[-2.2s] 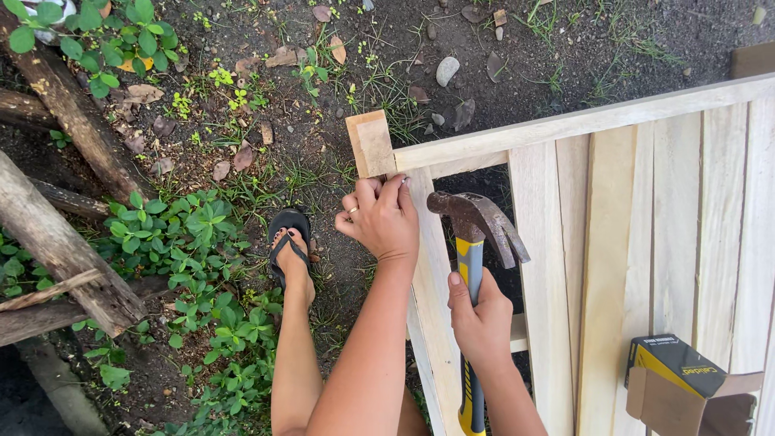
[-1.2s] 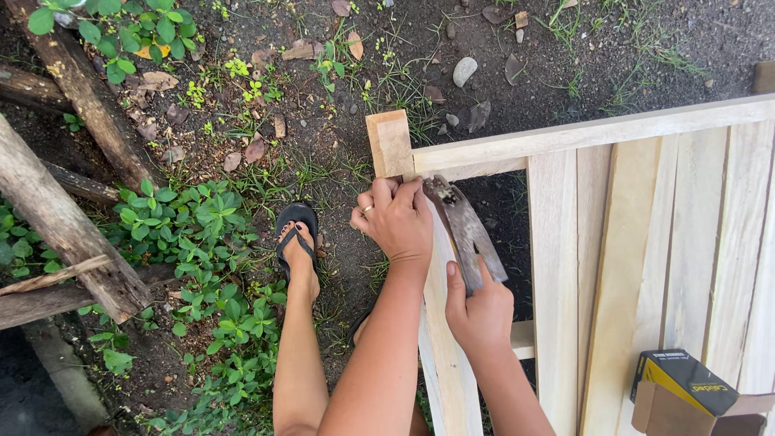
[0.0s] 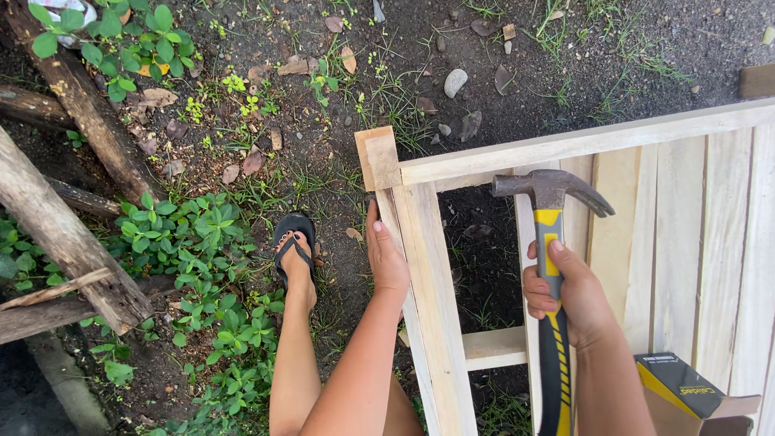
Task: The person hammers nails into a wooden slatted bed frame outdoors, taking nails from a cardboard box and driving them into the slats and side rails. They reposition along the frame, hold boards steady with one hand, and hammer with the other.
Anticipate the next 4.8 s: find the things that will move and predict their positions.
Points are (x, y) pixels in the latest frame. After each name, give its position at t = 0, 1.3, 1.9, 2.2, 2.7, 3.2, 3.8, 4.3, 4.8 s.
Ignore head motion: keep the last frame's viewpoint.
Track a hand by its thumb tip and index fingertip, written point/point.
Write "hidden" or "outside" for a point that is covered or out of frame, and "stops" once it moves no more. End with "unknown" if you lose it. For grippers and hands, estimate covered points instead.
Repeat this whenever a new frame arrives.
claw hammer with yellow and grey handle: (550, 269) (456, 259) (481, 291) (546, 276) (545, 264) (543, 261) (536, 268) (546, 260) (485, 267)
right hand: (537, 240)/(518, 258) (441, 263)/(453, 262) (479, 275)/(470, 298) (549, 256)/(526, 274) (545, 239)/(523, 261) (544, 235)/(525, 258) (546, 257)/(524, 273) (544, 238)/(527, 258) (477, 280)/(481, 276)

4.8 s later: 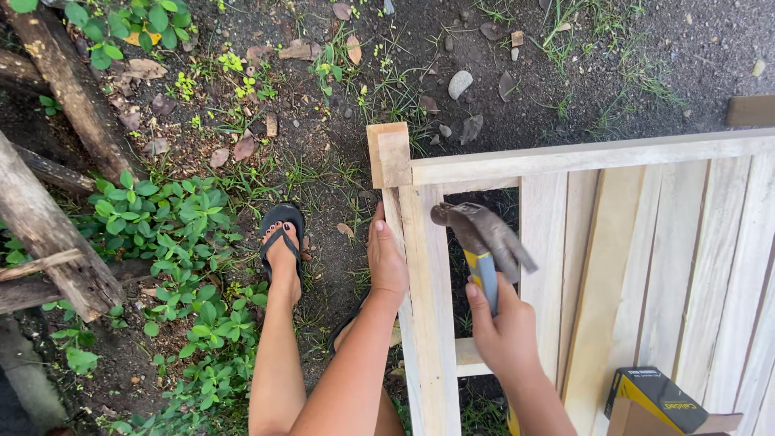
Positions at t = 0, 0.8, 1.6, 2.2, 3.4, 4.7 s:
claw hammer with yellow and grey handle: (484, 276) (457, 255) (444, 257) (528, 371) (568, 351) (598, 330)
long yellowish wooden slat: (602, 297) (602, 297) (602, 297) (602, 297) (602, 297) outside
left hand: (376, 211)/(384, 191) (376, 206)/(381, 187) (385, 223)/(354, 194) (489, 264)/(466, 216) (371, 283)/(385, 234) (470, 401)/(517, 395)
right hand: (476, 289)/(480, 285) (443, 262)/(453, 264) (431, 253)/(438, 265) (509, 373)/(506, 382) (577, 346)/(603, 346) outside

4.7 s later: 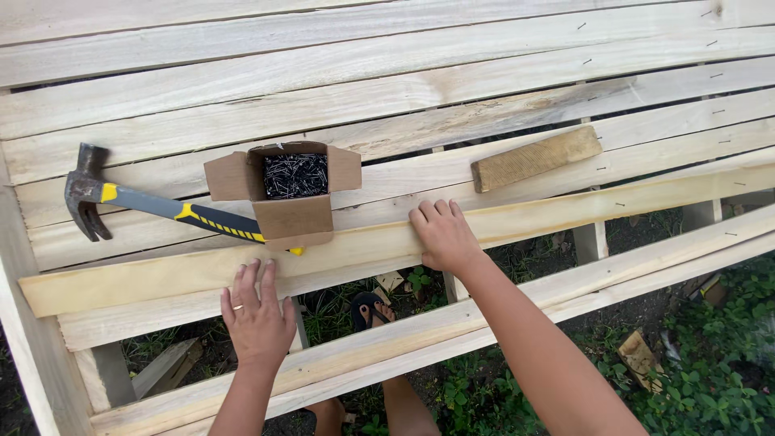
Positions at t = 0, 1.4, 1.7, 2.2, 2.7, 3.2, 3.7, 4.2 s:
claw hammer with yellow and grey handle: (163, 208) (163, 208) (163, 208) (163, 208) (163, 208) (169, 252) (328, 251) (512, 296)
cardboard box of nails: (291, 188) (291, 188) (291, 188) (291, 188) (291, 188) (291, 188) (267, 212) (367, 263)
long yellowish wooden slat: (412, 239) (365, 315) (362, 308) (375, 311) (388, 312) (633, 213) stops
left hand: (292, 299)/(271, 260) (329, 348)/(309, 306) (331, 343)/(309, 301) (312, 349)/(290, 310) (295, 334)/(274, 304) (145, 290)/(125, 279) (240, 213)/(252, 236) (343, 256)/(351, 251)
right hand: (431, 247)/(414, 210) (429, 314)/(413, 284) (420, 311)/(396, 274) (415, 314)/(411, 279) (381, 303)/(383, 281) (216, 292)/(216, 257) (280, 329)/(299, 299) (449, 353)/(461, 353)

